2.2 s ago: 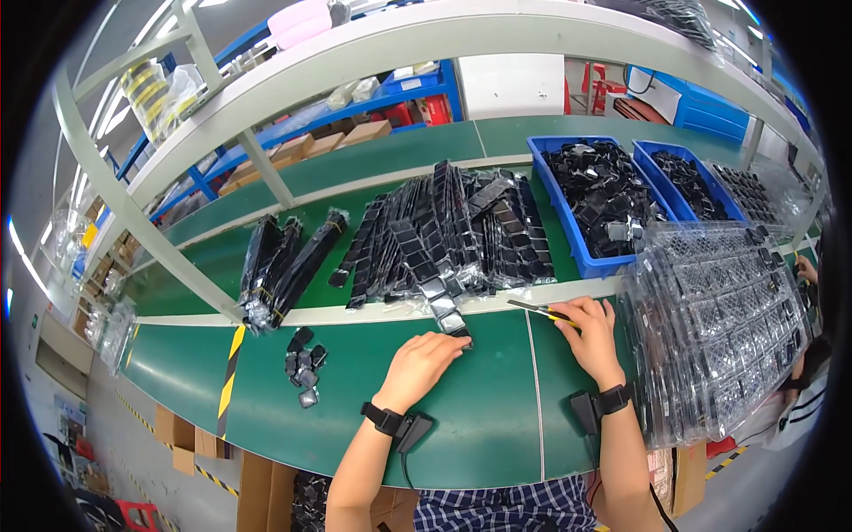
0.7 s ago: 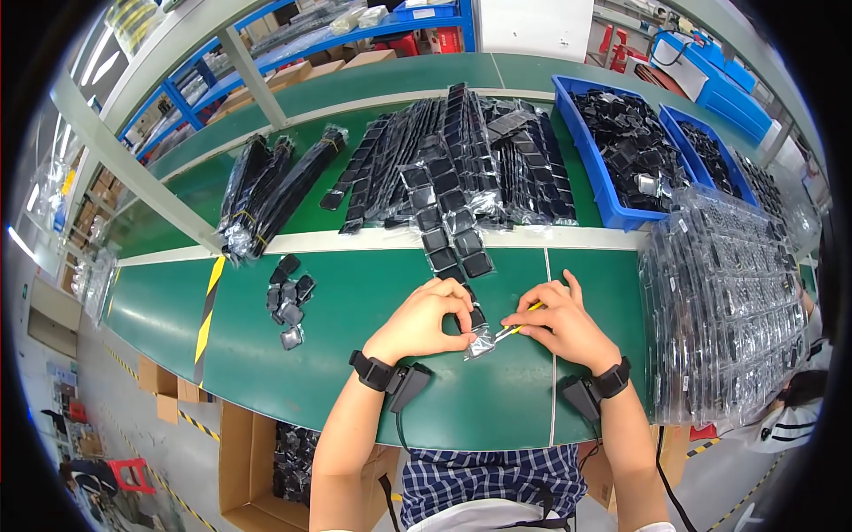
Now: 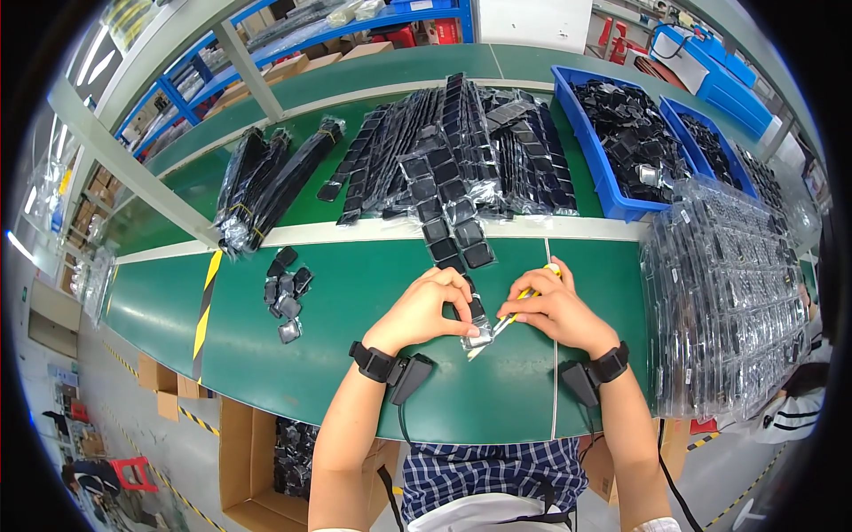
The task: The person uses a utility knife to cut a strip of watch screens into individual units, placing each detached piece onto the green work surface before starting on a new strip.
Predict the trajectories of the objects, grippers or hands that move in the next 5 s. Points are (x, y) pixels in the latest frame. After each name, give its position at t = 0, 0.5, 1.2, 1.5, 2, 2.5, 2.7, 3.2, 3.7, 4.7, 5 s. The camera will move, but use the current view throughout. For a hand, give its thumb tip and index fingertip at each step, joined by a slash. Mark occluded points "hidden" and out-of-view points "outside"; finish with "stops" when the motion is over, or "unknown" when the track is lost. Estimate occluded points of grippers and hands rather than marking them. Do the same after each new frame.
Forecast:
yellow utility knife: (506, 319) (524, 300) (516, 298) (516, 298) (519, 293) (530, 277) (552, 278) (558, 267) (521, 313) (509, 317) (535, 320)
strip of wrapped watch screens: (441, 245) (537, 272) (558, 271) (558, 271) (558, 271) (558, 271) (558, 271) (512, 264) (477, 273) (466, 262) (460, 258)
left hand: (472, 337)/(465, 324) (425, 286)/(429, 267) (350, 275)/(350, 265) (368, 262)/(357, 243) (442, 274)/(432, 235) (447, 290)/(449, 252) (464, 290)/(465, 254) (505, 334)/(514, 300) (486, 370)/(484, 287) (480, 328)/(471, 317) (472, 329)/(465, 320)
right hand: (517, 323)/(504, 316) (524, 308)/(514, 303) (518, 305)/(508, 300) (519, 307)/(510, 302) (522, 302)/(513, 298) (546, 285)/(539, 271) (563, 287)/(553, 270) (577, 279)/(569, 262) (544, 316)/(531, 303) (521, 322)/(508, 313) (553, 320)/(537, 313)

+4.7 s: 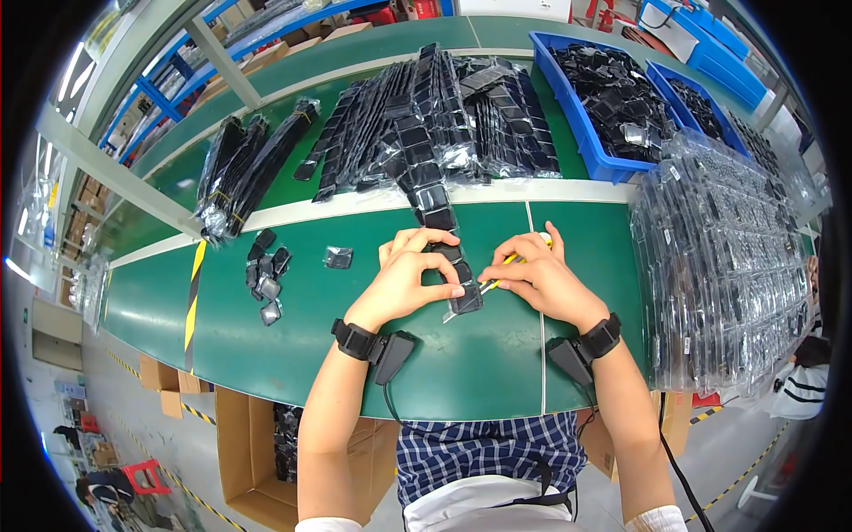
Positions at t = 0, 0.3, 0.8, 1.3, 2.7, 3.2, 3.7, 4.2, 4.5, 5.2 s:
yellow utility knife: (490, 285) (517, 287) (519, 269) (522, 268) (499, 293) (493, 280) (492, 281) (490, 279) (516, 285) (480, 283)
strip of wrapped watch screens: (438, 229) (433, 225) (447, 235) (447, 235) (438, 240) (439, 246) (438, 242) (440, 246) (438, 244) (433, 247)
single wrapped watch screen: hidden (460, 303) (336, 268) (296, 267) stops
left hand: (459, 298)/(449, 286) (451, 299)/(443, 290) (332, 267)/(324, 259) (314, 275)/(311, 260) (457, 273)/(460, 218) (461, 325)/(454, 250) (455, 292)/(442, 279) (455, 304)/(445, 293) (451, 306)/(441, 294) (438, 329)/(449, 269)
right hand: (503, 289)/(488, 281) (536, 286)/(519, 279) (541, 269)/(523, 257) (542, 269)/(526, 256) (512, 296)/(497, 285) (514, 283)/(499, 270) (502, 288)/(486, 279) (497, 288)/(479, 281) (527, 289)/(512, 284) (500, 289)/(484, 276)

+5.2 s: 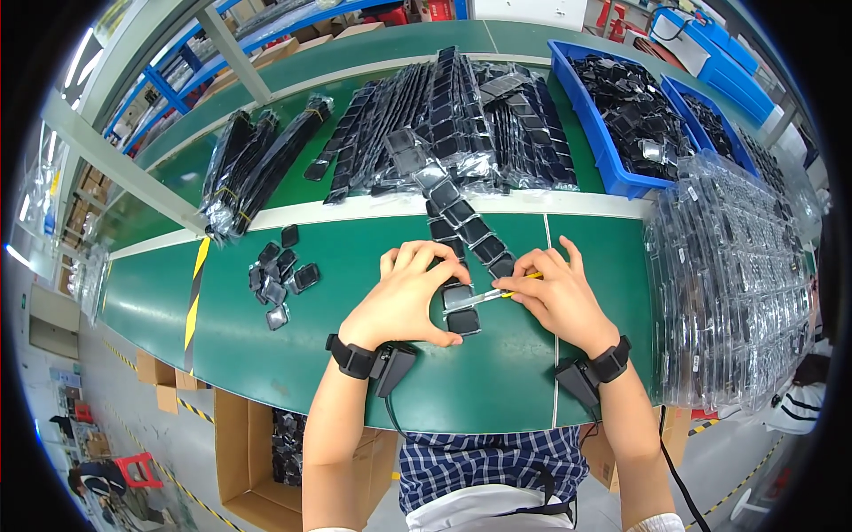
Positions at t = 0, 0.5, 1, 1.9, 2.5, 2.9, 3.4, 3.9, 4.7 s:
yellow utility knife: (495, 294) (494, 302) (496, 301) (513, 284) (494, 297) (522, 305) (509, 284) (506, 288) (528, 290)
strip of wrapped watch screens: (449, 255) (448, 254) (447, 252) (443, 271) (460, 258) (458, 259) (455, 262) (464, 263) (467, 262)
strip of wrapped watch screens: (451, 202) (451, 202) (451, 202) (489, 215) (496, 226) stops
left hand: (451, 340)/(465, 279) (461, 311)/(459, 295) (455, 305)/(451, 291) (437, 334)/(448, 261) (467, 298)/(459, 286) (461, 298)/(454, 287) (432, 320)/(435, 257) (464, 307)/(465, 273) (470, 294)/(464, 282)
right hand: (514, 301)/(499, 288) (508, 309)/(490, 298) (513, 308)/(496, 297) (537, 292)/(525, 275) (507, 302)/(491, 291) (537, 305)/(522, 297) (534, 289)/(519, 274) (518, 292)/(502, 283) (536, 293)/(522, 288)

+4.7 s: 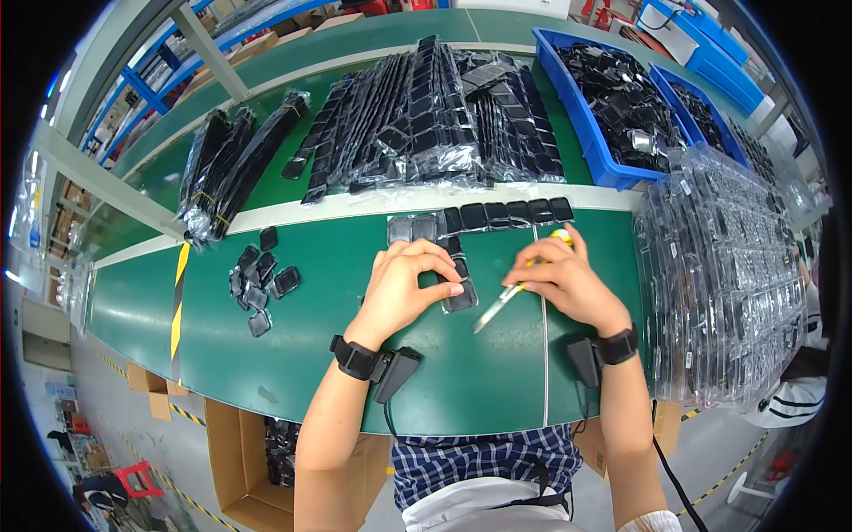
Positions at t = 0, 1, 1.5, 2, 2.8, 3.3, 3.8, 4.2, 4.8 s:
yellow utility knife: (516, 286) (492, 284) (485, 285) (514, 266) (494, 284) (485, 275) (514, 280) (506, 255) (518, 226)
strip of wrapped watch screens: (453, 259) (451, 264) (454, 266) (447, 270) (454, 267) (452, 266) (441, 260) (442, 264) (467, 296)
left hand: (456, 291)/(450, 280) (453, 292)/(452, 276) (451, 293)/(444, 283) (407, 288)/(398, 278) (447, 288)/(445, 274) (444, 279)/(438, 274) (431, 275)/(426, 270) (417, 295)/(418, 265) (460, 328)/(465, 303)
right hand: (524, 289)/(510, 284) (509, 287)/(489, 279) (501, 285)/(483, 279) (541, 274)/(525, 255) (507, 289)/(488, 278) (494, 278)/(478, 272) (533, 278)/(520, 268) (526, 268)/(515, 248) (533, 245)/(531, 220)

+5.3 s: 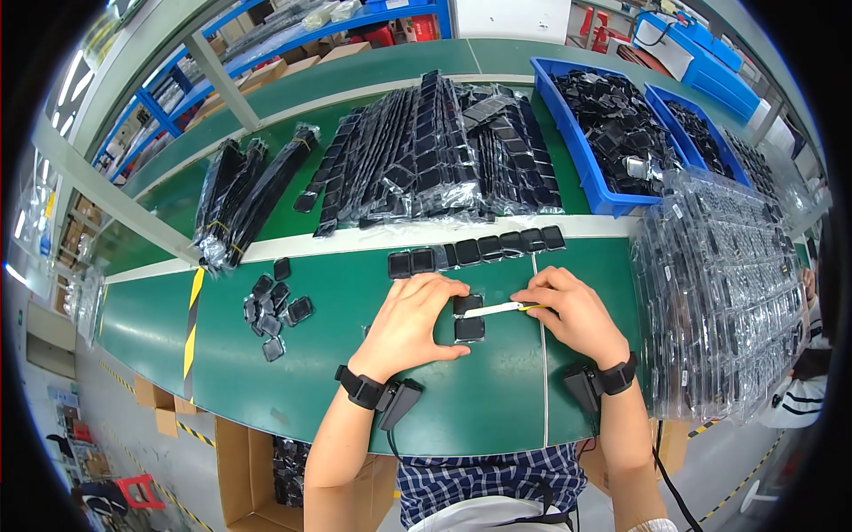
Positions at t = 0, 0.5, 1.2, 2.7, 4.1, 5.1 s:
yellow utility knife: (509, 307) (498, 312) (488, 304) (546, 270) (534, 313) (508, 341)
strip of wrapped watch screens: (475, 250) (475, 250) (475, 250) (475, 250) (476, 299) (455, 292)
left hand: (460, 345)/(462, 294) (463, 328)/(460, 301) (462, 314)/(461, 301) (445, 336)/(442, 324) (457, 299)/(436, 242) (467, 372)/(466, 329)
right hand: (531, 314)/(518, 299) (514, 318)/(498, 307) (501, 305)/(487, 299) (565, 277)/(551, 263) (524, 304)/(512, 289) (523, 346)/(509, 335)

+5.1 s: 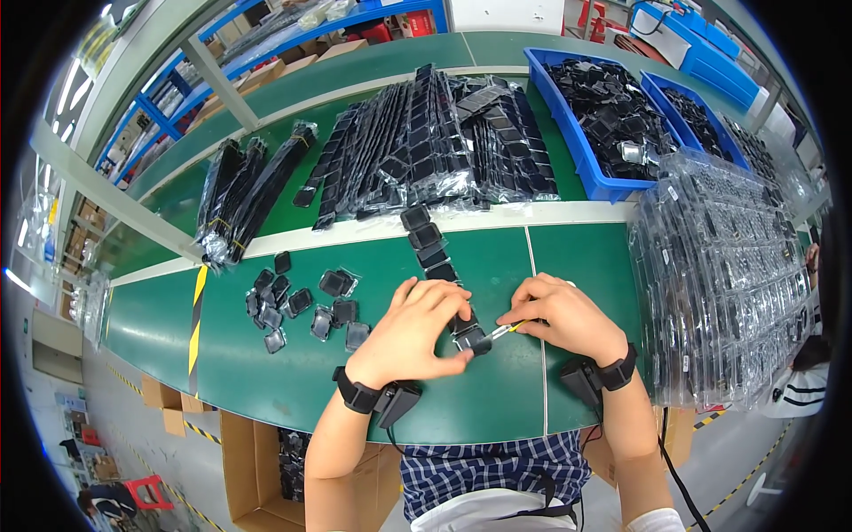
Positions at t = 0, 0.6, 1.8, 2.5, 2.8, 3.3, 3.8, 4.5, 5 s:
yellow utility knife: (506, 329) (494, 328) (486, 320) (478, 320) (501, 326) (494, 296) (489, 310) (488, 302) (508, 283)
left hand: (465, 360)/(463, 317) (460, 344)/(448, 335) (453, 356)/(462, 304) (450, 327)/(444, 317) (448, 328)/(443, 319) (436, 344)/(432, 285) (447, 327)/(443, 309) (454, 312)/(446, 304) (403, 310)/(393, 300)
right hand: (521, 334)/(506, 323) (506, 336)/(491, 325) (508, 323)/(494, 311) (497, 320)/(482, 311) (516, 322)/(500, 316) (515, 300)/(501, 289) (501, 315)/(486, 305) (497, 307)/(486, 299) (531, 287)/(516, 275)

